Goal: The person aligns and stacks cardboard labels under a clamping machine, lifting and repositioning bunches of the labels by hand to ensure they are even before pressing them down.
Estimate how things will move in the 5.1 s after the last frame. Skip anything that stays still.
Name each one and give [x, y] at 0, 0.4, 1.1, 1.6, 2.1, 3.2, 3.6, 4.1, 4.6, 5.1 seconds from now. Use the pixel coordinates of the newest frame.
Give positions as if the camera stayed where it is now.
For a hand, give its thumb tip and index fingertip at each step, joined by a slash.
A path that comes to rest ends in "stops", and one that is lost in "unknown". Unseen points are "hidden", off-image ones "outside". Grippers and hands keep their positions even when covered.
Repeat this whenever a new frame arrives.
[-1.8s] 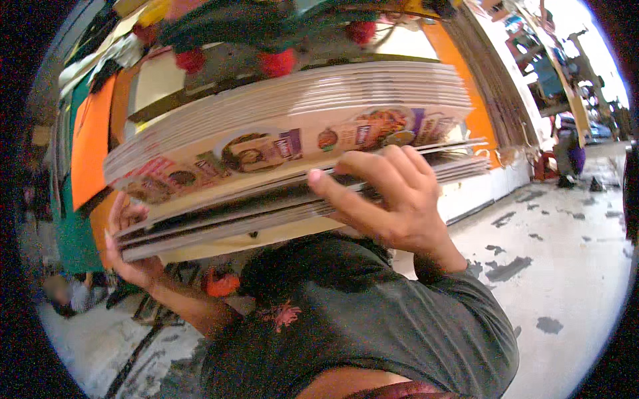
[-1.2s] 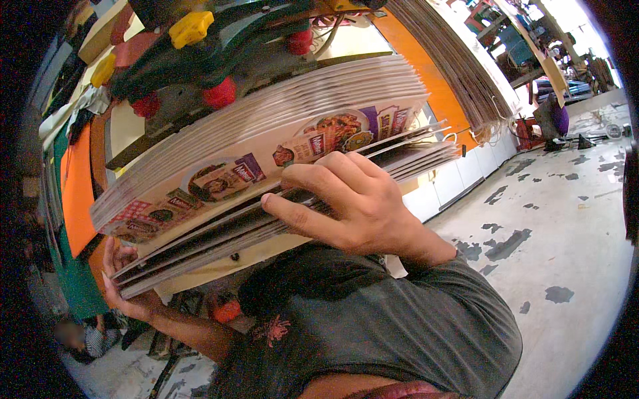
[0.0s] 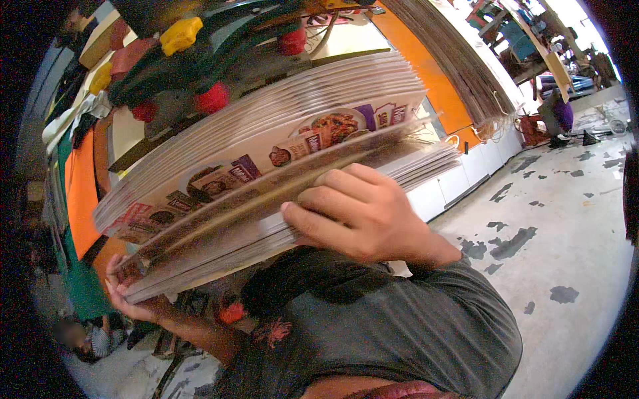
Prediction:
large stack of printed cardboard labels: [255, 138] [255, 138] [255, 138] [255, 138] [255, 138] [255, 124] [255, 127] [259, 145] [269, 136] [262, 112]
string-tied bunch of printed cardboard labels: [275, 224] [271, 212] [285, 193] [275, 190] [272, 197] [272, 167] [269, 170] [268, 179] [280, 165] [277, 149]
left hand: [107, 286]/[112, 256] [100, 292]/[123, 265] [111, 300]/[113, 262] [128, 296]/[120, 265] [128, 281]/[126, 261] [110, 252]/[117, 231] [118, 246]/[128, 228] [111, 278]/[115, 242] [107, 270]/[115, 226] [104, 274]/[113, 218]
right hand: [309, 235]/[294, 212] [386, 193]/[402, 150] [413, 160]/[436, 106] [428, 149]/[443, 110] [444, 145]/[432, 116] [435, 116]/[431, 77] [418, 118]/[409, 87] [418, 151]/[420, 106] [401, 150]/[415, 89] [394, 126]/[409, 71]

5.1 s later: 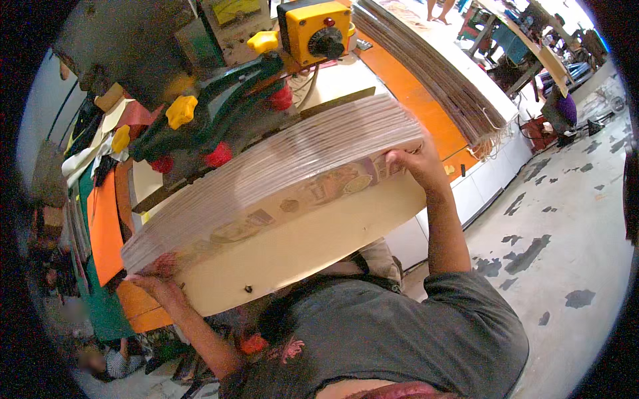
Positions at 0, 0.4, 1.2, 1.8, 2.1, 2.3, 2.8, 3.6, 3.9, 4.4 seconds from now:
large stack of printed cardboard labels: [265, 160] [265, 159] [262, 159] [261, 157] [261, 158] [261, 160] [249, 165] stops
string-tied bunch of printed cardboard labels: [278, 195] [277, 191] [272, 196] [268, 195] [267, 196] [267, 196] [247, 218] [225, 226] [230, 227] [236, 228]
left hand: [127, 302]/[135, 254] [132, 279]/[139, 262] [145, 287]/[140, 269] [144, 289]/[145, 273] [147, 295]/[144, 278] [144, 291]/[148, 273] [159, 287]/[149, 280] [158, 281]/[152, 270] [156, 282]/[154, 272] [155, 286]/[155, 276]
right hand: [382, 162]/[394, 104] [389, 168]/[409, 100] [397, 163]/[421, 109] [387, 169]/[406, 129] [388, 171]/[407, 130] [391, 172]/[411, 132] [380, 182]/[390, 119] [350, 195]/[347, 139] [346, 200]/[342, 141] [341, 201]/[343, 150]

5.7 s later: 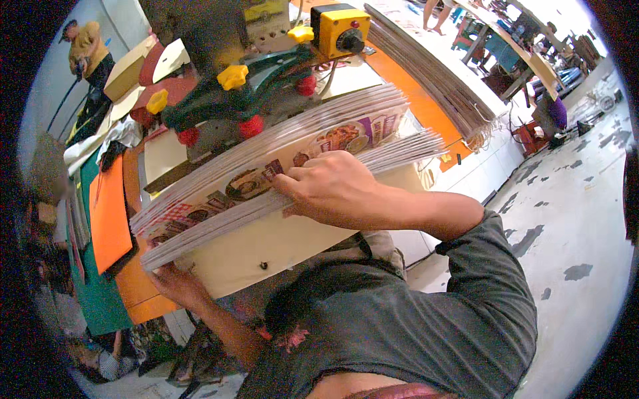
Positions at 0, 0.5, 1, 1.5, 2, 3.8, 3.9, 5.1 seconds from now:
large stack of printed cardboard labels: [268, 150] [250, 182] [277, 163] [270, 171] [273, 166] [256, 157] [256, 157] [268, 148]
string-tied bunch of printed cardboard labels: [290, 197] [294, 100] [474, 79] [492, 117] [503, 111] [285, 197] [286, 196] [284, 185]
left hand: [153, 260]/[150, 248] [158, 261]/[140, 241] [181, 238]/[155, 228] [191, 230]/[154, 221] [241, 207]/[203, 172] [177, 272]/[149, 257] [176, 271]/[148, 255] [150, 274]/[150, 262]
right hand: [293, 215]/[293, 184] [368, 130]/[367, 94] [501, 69]/[491, 68] [533, 90]/[517, 78] [544, 113]/[531, 96] [301, 217]/[271, 215] [299, 215]/[271, 214] [415, 131]/[412, 94]

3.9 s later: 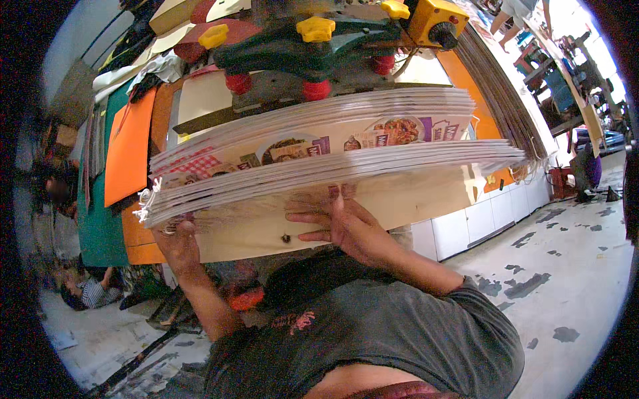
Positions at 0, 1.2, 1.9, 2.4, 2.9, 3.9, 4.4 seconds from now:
large stack of printed cardboard labels: [310, 122] [324, 116] [326, 150] [319, 133] [326, 121] [327, 115] [321, 116]
string-tied bunch of printed cardboard labels: [329, 172] [331, 160] [329, 177] [323, 161] [329, 155] [333, 153] [326, 156]
left hand: [189, 221]/[162, 198] [159, 217]/[162, 204] [180, 231]/[169, 215] [178, 218]/[165, 205] [188, 205]/[177, 193] [156, 223]/[160, 203] [141, 201]/[119, 186]
right hand: [341, 196]/[308, 185] [476, 145]/[477, 105] [448, 177]/[456, 137] [445, 169]/[450, 149] [456, 154]/[454, 135] [482, 136]/[479, 104] [425, 152]/[444, 91]

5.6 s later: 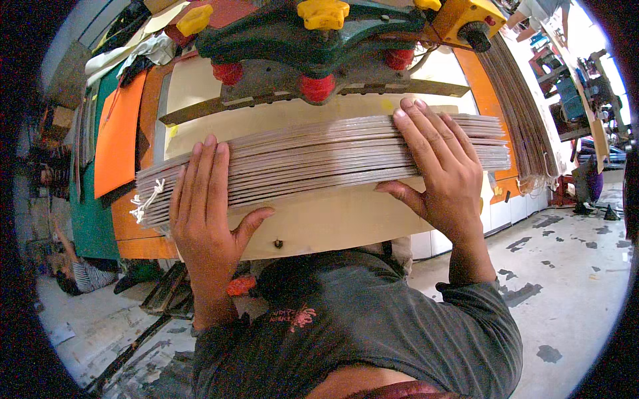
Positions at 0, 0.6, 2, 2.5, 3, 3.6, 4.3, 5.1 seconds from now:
large stack of printed cardboard labels: [319, 137] [317, 116] stops
string-tied bunch of printed cardboard labels: [323, 170] [320, 157] stops
right hand: [380, 189]/[401, 111] [377, 167]/[396, 87] [377, 171]/[397, 94] [379, 171]/[397, 102] [379, 174]/[396, 108] [379, 174]/[397, 112] [380, 177]/[400, 119] [381, 178]/[396, 116]

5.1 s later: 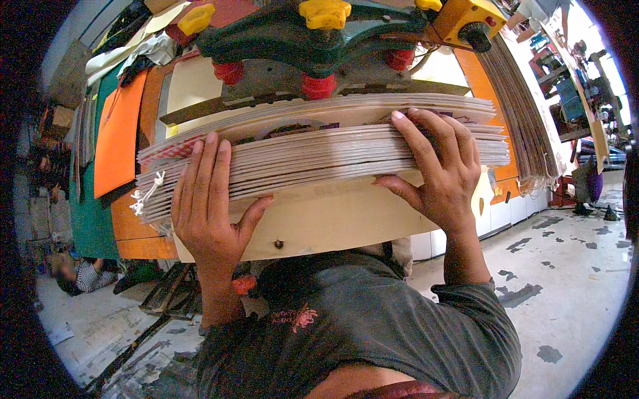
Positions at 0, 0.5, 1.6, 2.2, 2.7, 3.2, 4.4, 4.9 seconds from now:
right hand: [382, 179]/[397, 117] [383, 176]/[401, 120] [382, 178]/[398, 120] [381, 181]/[403, 129] [381, 176]/[402, 110] [378, 177]/[399, 109] [383, 174]/[402, 101] [378, 179]/[395, 102]

